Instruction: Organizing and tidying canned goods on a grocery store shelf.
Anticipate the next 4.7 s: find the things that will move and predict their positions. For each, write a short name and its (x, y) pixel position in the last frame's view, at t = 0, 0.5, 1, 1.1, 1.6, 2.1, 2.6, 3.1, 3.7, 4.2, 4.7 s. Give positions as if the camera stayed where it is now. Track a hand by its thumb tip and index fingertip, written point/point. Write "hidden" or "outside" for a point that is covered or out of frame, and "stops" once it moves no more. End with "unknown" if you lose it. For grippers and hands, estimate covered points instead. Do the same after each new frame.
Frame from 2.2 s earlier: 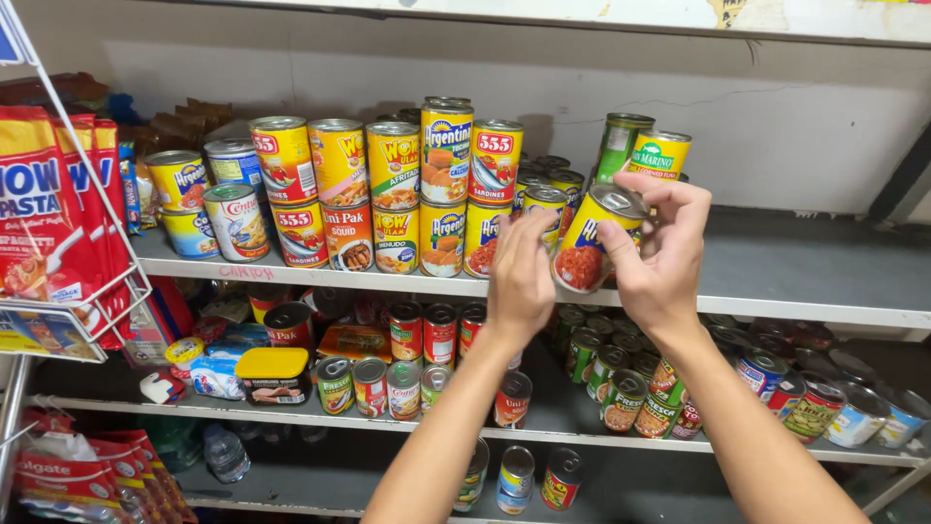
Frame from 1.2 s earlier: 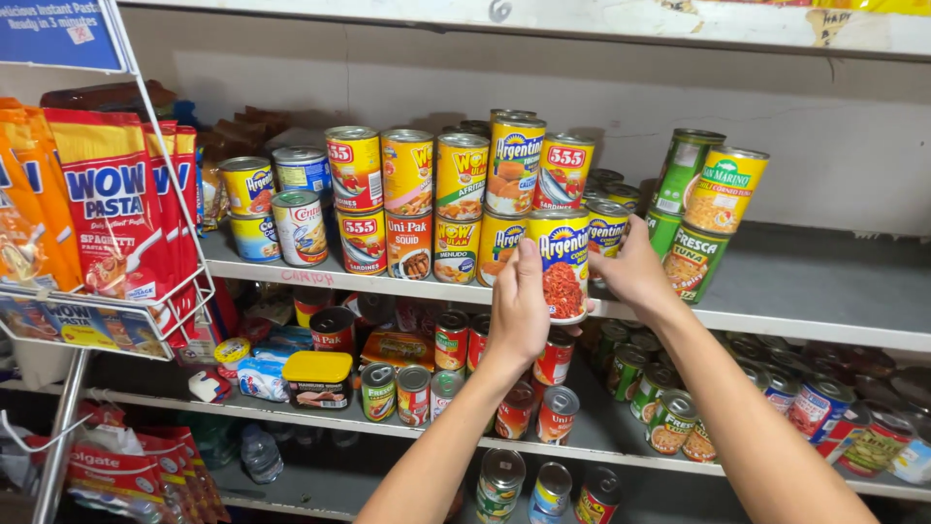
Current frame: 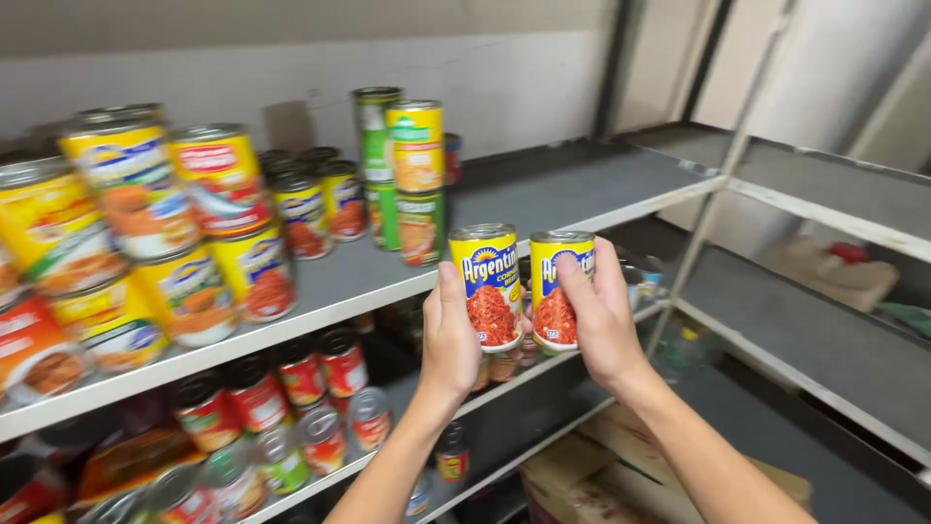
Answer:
yellow Argentina corned beef can: (487, 288) (757, 278) outside outside outside (930, 211) (928, 223) (927, 221) (921, 223) stops
yellow Argentina corned beef can: (560, 290) (875, 284) outside outside outside outside outside outside outside outside outside
left hand: (439, 264)/(503, 277) (751, 253)/(767, 258) outside outside outside outside outside/(927, 195) outside outside stops
right hand: (567, 258)/(559, 247) (854, 263)/(837, 246) outside outside outside outside outside outside outside outside outside

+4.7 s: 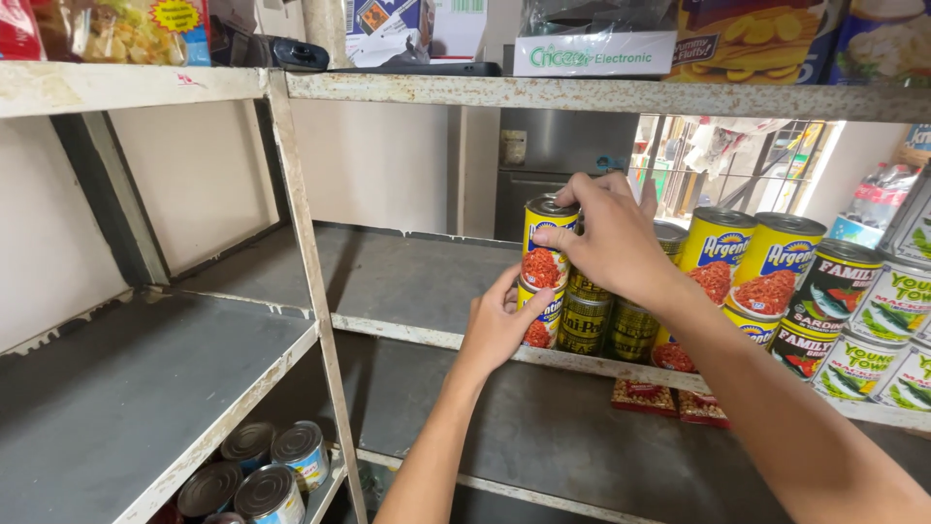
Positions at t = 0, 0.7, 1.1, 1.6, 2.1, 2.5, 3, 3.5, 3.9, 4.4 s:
right hand: (537, 237)/(565, 205) (537, 233)/(562, 200) (541, 223)/(572, 200) (542, 225)/(578, 202) (542, 221)/(579, 200) (531, 221)/(565, 204) (538, 219)/(571, 205) (545, 221)/(576, 208) stops

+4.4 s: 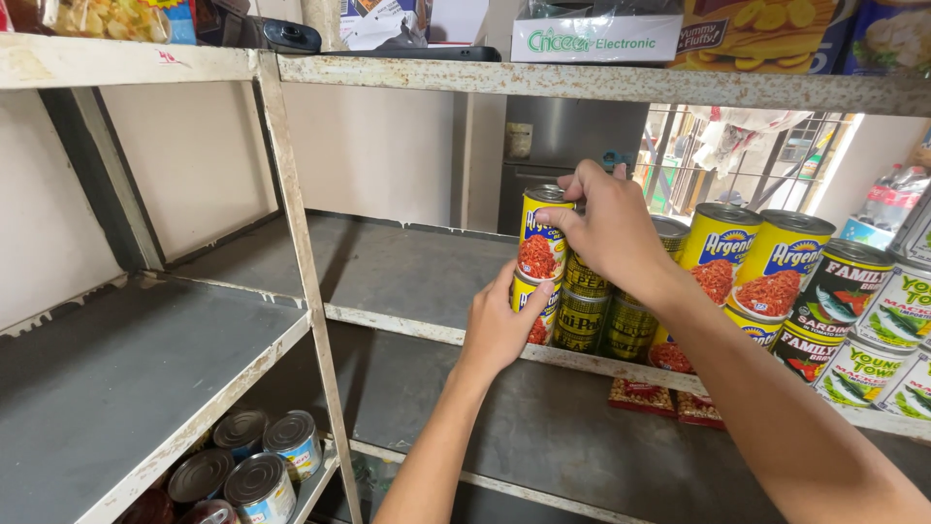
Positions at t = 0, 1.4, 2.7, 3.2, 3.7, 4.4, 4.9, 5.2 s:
yellow Argentina corned beef can: (544, 234) (584, 231) hidden hidden hidden hidden hidden hidden
left hand: (549, 284)/(529, 260) (541, 303)/(482, 261) outside unknown
right hand: (540, 217)/(573, 200) (687, 230)/(688, 203) outside unknown

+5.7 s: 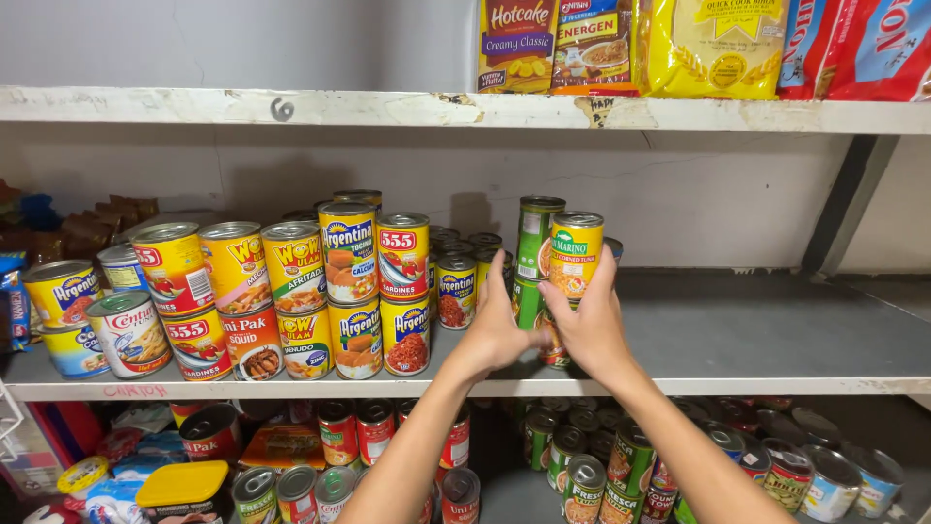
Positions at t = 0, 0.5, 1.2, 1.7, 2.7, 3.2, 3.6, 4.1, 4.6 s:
yellow San Marino corned tuna can: (575, 255) (658, 251) (667, 244) stops
green Fresca hot and spicy tuna can: (560, 333) (631, 323) (648, 316) stops
green Fresca tuna can: (537, 237) (541, 240) (607, 240) (621, 241) stops
green Fresca tuna can: (527, 306) (536, 312) (600, 314) (612, 313) (605, 311) stops
yellow Argentina corned beef can: (455, 291) (455, 291) (455, 291) (455, 291) (455, 291) hidden hidden hidden (483, 281)
yellow Argentina corned beef can: (487, 277) (487, 277) (487, 277) (487, 277) hidden hidden (495, 274) (505, 287) (515, 275)
left hand: (554, 339)/(497, 252) (561, 277)/(506, 260) (620, 277)/(583, 266) (635, 281)/(591, 265) (529, 294)/(509, 252) (485, 289)/(466, 246) (490, 288)/(457, 236) (478, 288)/(457, 236) (485, 292)/(464, 228)
right hand: (545, 283)/(594, 238) (625, 276)/(666, 241) (644, 271)/(680, 239) (651, 274)/(676, 254) (642, 304)/(676, 285) (496, 266)/(529, 235) (492, 285)/(521, 243) (496, 293)/(521, 265) (504, 276)/(536, 244)

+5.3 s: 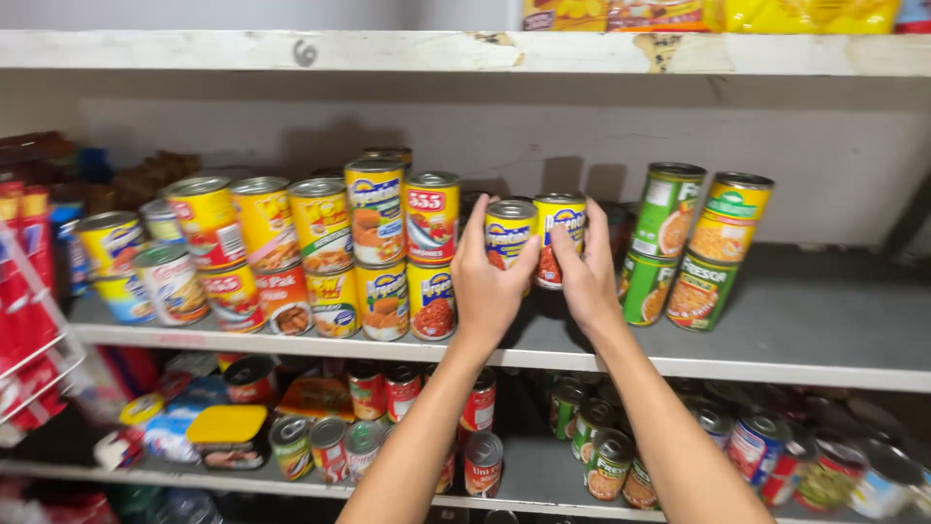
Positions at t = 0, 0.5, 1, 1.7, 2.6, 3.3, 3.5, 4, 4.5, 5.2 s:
yellow Argentina corned beef can: (509, 243) (539, 274) (751, 348) outside outside outside outside outside outside outside
yellow Argentina corned beef can: (560, 239) (599, 277) (863, 379) outside outside outside outside outside outside outside
left hand: (534, 240)/(483, 196) (536, 242)/(529, 216) (765, 304)/(753, 264) outside outside outside outside outside outside outside
right hand: (557, 228)/(576, 199) (630, 258)/(626, 222) outside unknown

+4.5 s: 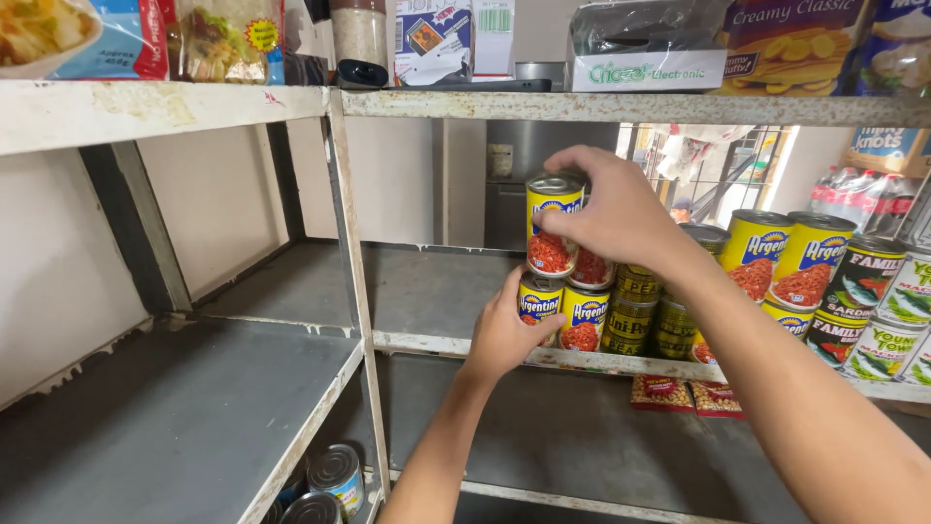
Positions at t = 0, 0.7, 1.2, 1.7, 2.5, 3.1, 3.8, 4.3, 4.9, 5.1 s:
yellow Argentina corned beef can: (553, 227) (564, 217) (581, 213) (585, 208) (533, 246) stops
left hand: (563, 317)/(527, 262) (594, 293)/(583, 267) (592, 300)/(578, 249) (593, 312)/(580, 258) (560, 304)/(533, 271) (553, 290)/(541, 270) (544, 285)/(532, 262) (543, 286)/(528, 259) (548, 291)/(533, 263) (548, 292)/(533, 262)
right hand: (548, 214)/(556, 166) (564, 200)/(574, 156) (579, 194)/(593, 152) (581, 189)/(596, 145) (525, 240)/(535, 200) (543, 247)/(560, 216) (593, 242)/(604, 212) (596, 245)/(604, 214) (608, 244)/(614, 211) (616, 242)/(624, 208)

